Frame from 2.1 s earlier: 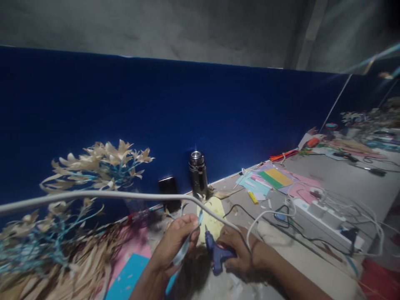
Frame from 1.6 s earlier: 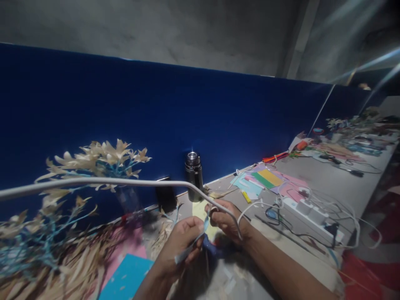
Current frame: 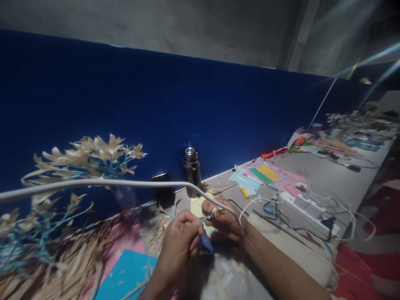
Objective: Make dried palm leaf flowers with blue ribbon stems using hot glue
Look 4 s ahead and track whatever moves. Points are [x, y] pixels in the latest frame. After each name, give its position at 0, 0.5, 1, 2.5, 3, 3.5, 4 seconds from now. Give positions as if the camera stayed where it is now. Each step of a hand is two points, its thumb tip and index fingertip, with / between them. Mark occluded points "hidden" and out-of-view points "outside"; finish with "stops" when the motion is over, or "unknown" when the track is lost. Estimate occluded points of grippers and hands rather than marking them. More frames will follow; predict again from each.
palm leaf flower with blue ribbon stem: [205, 219] [200, 214] [198, 212] [199, 208] [201, 212] [194, 215] [194, 212]
left hand: [204, 216]/[197, 230] [198, 218]/[192, 225] [195, 215]/[187, 222] [196, 218]/[185, 218] [197, 218]/[188, 221] [178, 223]/[177, 219] [189, 215]/[184, 220]
right hand: [214, 215]/[208, 210] [203, 215]/[204, 217] [205, 214]/[210, 219] [210, 210]/[207, 213] [210, 208]/[213, 211] [209, 205]/[210, 210] [203, 212]/[203, 222]

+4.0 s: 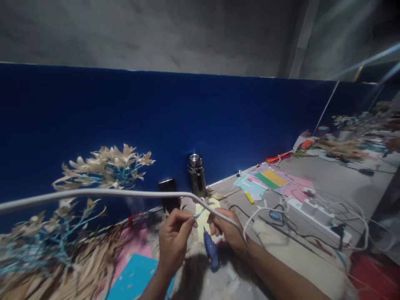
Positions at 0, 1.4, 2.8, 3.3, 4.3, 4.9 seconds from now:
palm leaf flower with blue ribbon stem: [199, 215] [205, 214] [211, 222] [213, 224] [212, 220] [213, 220]
left hand: [195, 218]/[189, 222] [204, 218]/[201, 228] [211, 221]/[209, 228] [215, 226]/[211, 234] [211, 221]/[209, 230] [214, 224]/[210, 232]
right hand: [207, 215]/[208, 225] [212, 213]/[212, 217] [213, 215]/[213, 214] [212, 218]/[210, 219] stops

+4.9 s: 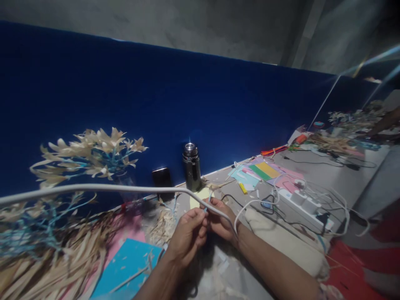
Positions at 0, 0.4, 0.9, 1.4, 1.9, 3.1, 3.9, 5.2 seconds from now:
blue hot glue gun: [207, 236] [207, 236] [207, 236] [205, 236] [212, 216] [218, 207] [211, 221] [207, 234]
palm leaf flower with blue ribbon stem: [206, 208] [203, 207] [201, 210] [197, 207] [185, 209] [190, 209] [189, 208] [204, 211]
left hand: [207, 212]/[202, 220] [202, 208]/[200, 217] [199, 213]/[204, 213] [192, 216]/[197, 215] [176, 213]/[183, 212] [184, 215]/[189, 215] [180, 214]/[186, 213] [200, 217]/[196, 224]
right hand: [206, 205]/[204, 206] [205, 202]/[206, 206] [206, 200]/[207, 206] [211, 240]/[212, 233] [215, 231]/[212, 227] [215, 223]/[213, 215] [218, 234]/[215, 226] [206, 209]/[205, 205]

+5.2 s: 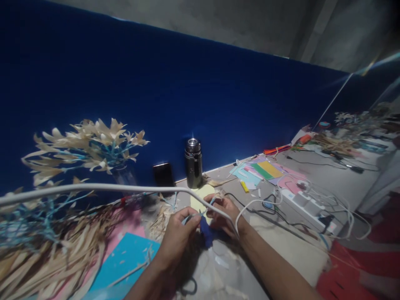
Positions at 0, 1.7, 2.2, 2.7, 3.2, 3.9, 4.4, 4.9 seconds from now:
palm leaf flower with blue ribbon stem: [206, 209] [210, 212] [207, 212] [212, 215] [210, 212] [210, 209] [211, 210] [210, 213]
left hand: [202, 215]/[198, 223] [208, 219]/[204, 226] [208, 221]/[202, 227] stops
right hand: [209, 208]/[207, 203] [210, 208]/[211, 207] [213, 209]/[209, 204] [218, 204]/[216, 203] [215, 202]/[214, 204] [215, 202]/[210, 198] [214, 201]/[212, 196] [214, 201]/[214, 202]

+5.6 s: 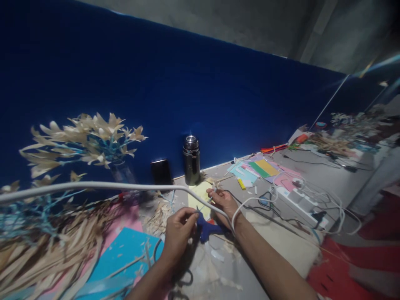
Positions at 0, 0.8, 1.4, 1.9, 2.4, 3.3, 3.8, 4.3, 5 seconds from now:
blue hot glue gun: [206, 228] [202, 227] [213, 211] [208, 205] [208, 206] [212, 205] [208, 207] [205, 222] [208, 222]
palm leaf flower with blue ribbon stem: [205, 205] [189, 204] [183, 203] [185, 204] [187, 204] [188, 203] [187, 204] [191, 204] [201, 206]
left hand: [198, 213]/[198, 215] [183, 213]/[190, 211] [179, 206]/[183, 207] [181, 207]/[185, 207] [182, 206]/[186, 208] [183, 206]/[187, 210] [182, 206]/[186, 209] [186, 209]/[191, 209] [192, 213]/[197, 214]
right hand: [210, 193]/[211, 192] [210, 231]/[209, 222] [213, 220]/[211, 217] [211, 212]/[208, 223] [211, 211]/[210, 223] [213, 208]/[211, 218] [207, 212]/[206, 217] [210, 218]/[209, 211] [212, 194]/[214, 196]

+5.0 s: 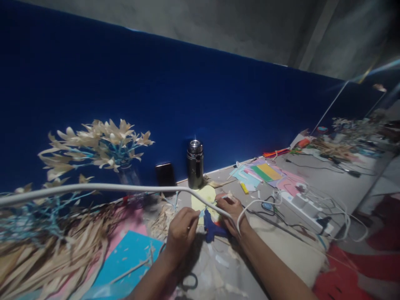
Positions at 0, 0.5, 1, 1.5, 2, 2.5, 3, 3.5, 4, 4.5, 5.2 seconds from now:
palm leaf flower with blue ribbon stem: [206, 209] [211, 208] [211, 209] [213, 210] [216, 212] [217, 213] [215, 207] [198, 204] [192, 205] [180, 211] [187, 224]
left hand: [197, 216]/[202, 217] [204, 217]/[200, 222] [202, 216]/[202, 222] [208, 223]/[203, 227] [210, 229]/[204, 232] [212, 229]/[207, 230] [209, 218]/[205, 225] [194, 217]/[190, 219] [185, 221]/[181, 224] [182, 220]/[180, 225] [189, 226]/[188, 225]
right hand: [216, 197]/[218, 199] [222, 202]/[219, 199] [219, 197]/[220, 196] [222, 201]/[222, 199] [225, 203]/[223, 202] [222, 200]/[222, 199] [217, 198]/[216, 196] [200, 193]/[192, 199] [193, 199]/[190, 193] [188, 208]/[183, 197] [183, 233]/[188, 240]

